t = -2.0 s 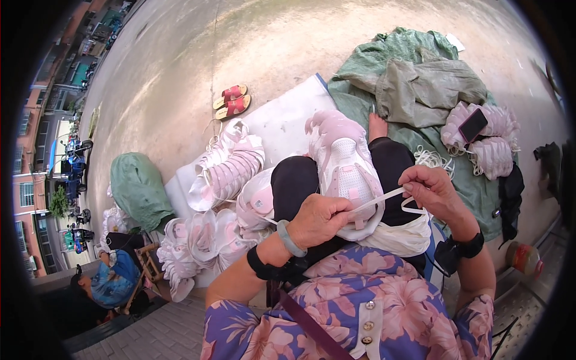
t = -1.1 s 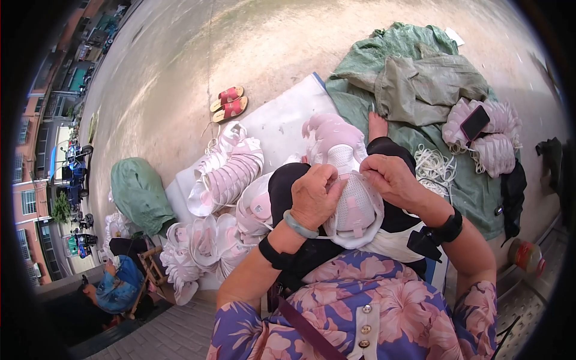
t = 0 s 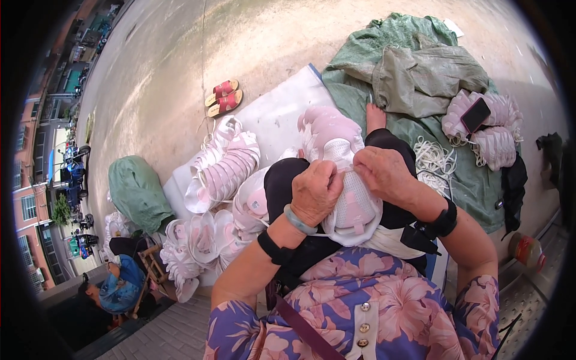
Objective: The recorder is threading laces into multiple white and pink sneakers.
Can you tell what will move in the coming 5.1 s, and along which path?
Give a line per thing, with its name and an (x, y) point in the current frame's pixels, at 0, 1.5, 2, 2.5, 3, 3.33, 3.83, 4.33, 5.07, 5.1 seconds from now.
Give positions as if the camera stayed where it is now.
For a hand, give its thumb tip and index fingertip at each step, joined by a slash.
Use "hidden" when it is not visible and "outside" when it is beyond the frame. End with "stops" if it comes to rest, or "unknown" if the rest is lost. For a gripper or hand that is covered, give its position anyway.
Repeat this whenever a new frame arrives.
white flat shoelace: (347, 170) (346, 172) (346, 173) (345, 174) (289, 183) (331, 175) (325, 175) (326, 178) (301, 175) (302, 174)
left hand: (341, 173)/(333, 173) (339, 181)/(334, 171) (340, 180)/(336, 171) (339, 175)/(334, 173) (212, 199)/(211, 202) (298, 193)/(295, 171) (209, 182)/(212, 181) (214, 201)/(212, 195) (122, 184)/(122, 180) (114, 183)/(114, 179)
right hand: (357, 166)/(360, 165) (360, 172)/(363, 168) (354, 168)/(357, 168) (350, 171)/(351, 169) (377, 175)/(371, 168) (378, 177)/(377, 172) (441, 174)/(445, 173) (458, 170)/(461, 170) (437, 188)/(440, 187) (440, 189)/(443, 188)

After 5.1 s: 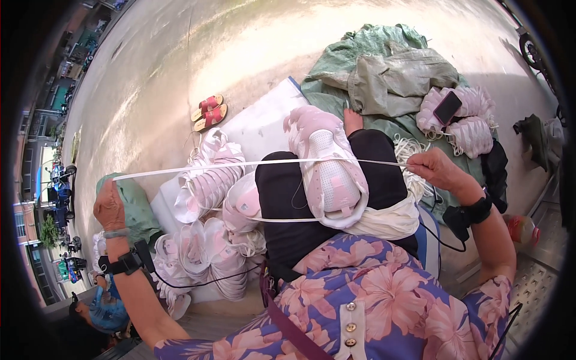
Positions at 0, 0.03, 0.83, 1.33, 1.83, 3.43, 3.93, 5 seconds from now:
white flat shoelace: (288, 161) (290, 160) (326, 167) (327, 153) (311, 179) (315, 166) (307, 169) (322, 159)
left hand: (115, 183)/(115, 180) (107, 183)/(107, 180) (60, 181)/(61, 173) unknown

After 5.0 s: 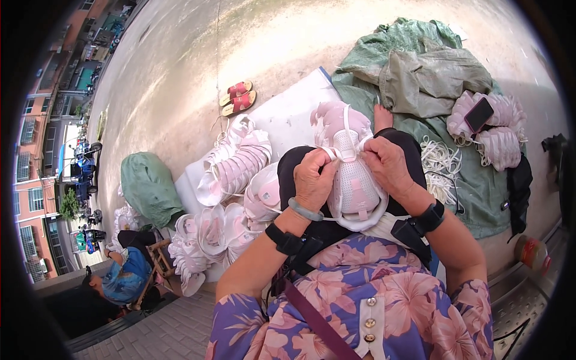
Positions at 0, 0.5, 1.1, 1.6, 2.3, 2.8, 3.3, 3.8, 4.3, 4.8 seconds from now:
white flat shoelace: (345, 157) (345, 159) (345, 158) (348, 156) (348, 159) (348, 151) (346, 143) (363, 148) (337, 155) (334, 154)
left hand: (333, 161)/(332, 152) (330, 157)/(325, 161) (331, 158)/(325, 163) (338, 161)/(334, 157) (345, 180)/(332, 154) (339, 175)/(334, 161) (338, 181)/(336, 163) (336, 181)/(333, 166) (332, 178)/(327, 167) (330, 177)/(326, 168)
right hand: (365, 154)/(365, 149) (365, 155)/(367, 151) (365, 155)/(367, 151) (364, 154)/(367, 148) (367, 168)/(367, 159) (360, 140)/(354, 127) (346, 120)/(345, 119) (385, 134)/(388, 130) (349, 166)/(348, 154) (348, 170)/(345, 158)

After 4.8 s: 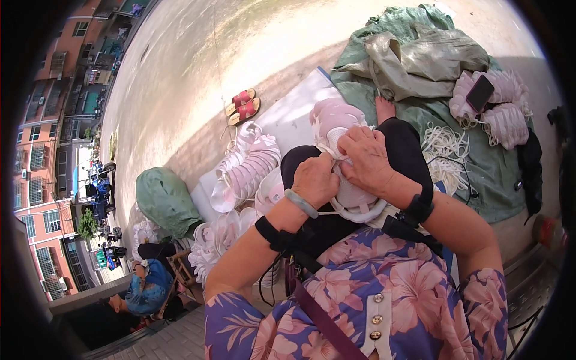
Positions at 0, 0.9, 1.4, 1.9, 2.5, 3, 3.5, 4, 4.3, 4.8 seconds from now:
white flat shoelace: (332, 149) (338, 137) (377, 159) (372, 161) (355, 164) (356, 174) (370, 179) (367, 181) (369, 181) (371, 179)
left hand: (331, 172)/(327, 164) (333, 167)/(337, 162) (342, 176)/(332, 171) (338, 158)/(339, 147) (331, 162)/(331, 158) (310, 146)/(311, 140) (329, 163)/(327, 155) (349, 156)/(330, 131) (358, 157)/(338, 130) (354, 146)/(344, 128)
right hand: (347, 163)/(344, 152) (338, 166)/(337, 158) (468, 186)/(471, 187) (416, 176)/(418, 166) (375, 175)/(379, 173) (422, 220)/(423, 222) (447, 235)/(448, 234) (365, 172)/(361, 136) (378, 162)/(367, 143) (373, 147)/(369, 143)

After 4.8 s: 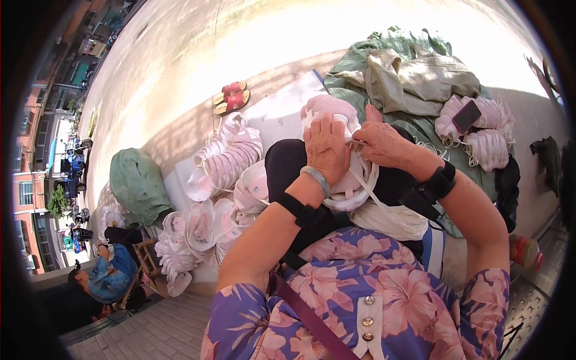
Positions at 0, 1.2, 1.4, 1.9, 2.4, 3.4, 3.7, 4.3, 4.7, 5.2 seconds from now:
white flat shoelace: (360, 178) (323, 160) (326, 155) (328, 149) (331, 150) (330, 151) (329, 154) (331, 159) (338, 155) (341, 152)
left hand: (346, 144)/(341, 125) (198, 238)/(202, 242) (151, 222)/(157, 226) (93, 233)/(107, 242) (113, 223)/(124, 230) (128, 226)/(137, 231) (130, 251)/(140, 256) (128, 208)/(134, 208) (126, 184)/(126, 179) (234, 146)/(232, 134)
right hand: (365, 148)/(362, 144) (364, 157)/(355, 135) (367, 145)/(359, 132) (364, 137)/(362, 131) (364, 131)/(375, 134) (368, 128)/(366, 121) (368, 139)/(366, 134) (364, 167)/(371, 159) (373, 201)/(382, 188) (444, 193)/(442, 182)

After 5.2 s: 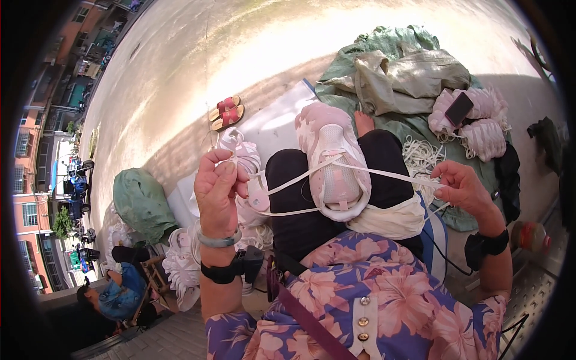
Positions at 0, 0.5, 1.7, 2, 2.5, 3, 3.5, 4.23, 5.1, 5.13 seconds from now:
white flat shoelace: (328, 162) (330, 162) (329, 140) (332, 145) (338, 154) (395, 205) (342, 185) (343, 193) (343, 183) (343, 182)
left hand: (226, 164)/(224, 153) (226, 156)/(229, 151) (318, 145)/(322, 147) (328, 147)/(332, 150) (336, 156)/(329, 129) (380, 234)/(372, 235) (376, 245)/(366, 244) (390, 235)/(381, 237) (389, 246)/(379, 242) (388, 247)/(378, 243)
right hand: (438, 191)/(435, 180) (554, 153)/(548, 143) (340, 136)/(334, 148) (335, 144)/(333, 157) (342, 151)/(343, 153) (481, 94)/(475, 97) (343, 138)/(351, 131) (338, 159)/(337, 158) (345, 140)/(347, 136) (346, 142)/(348, 136)

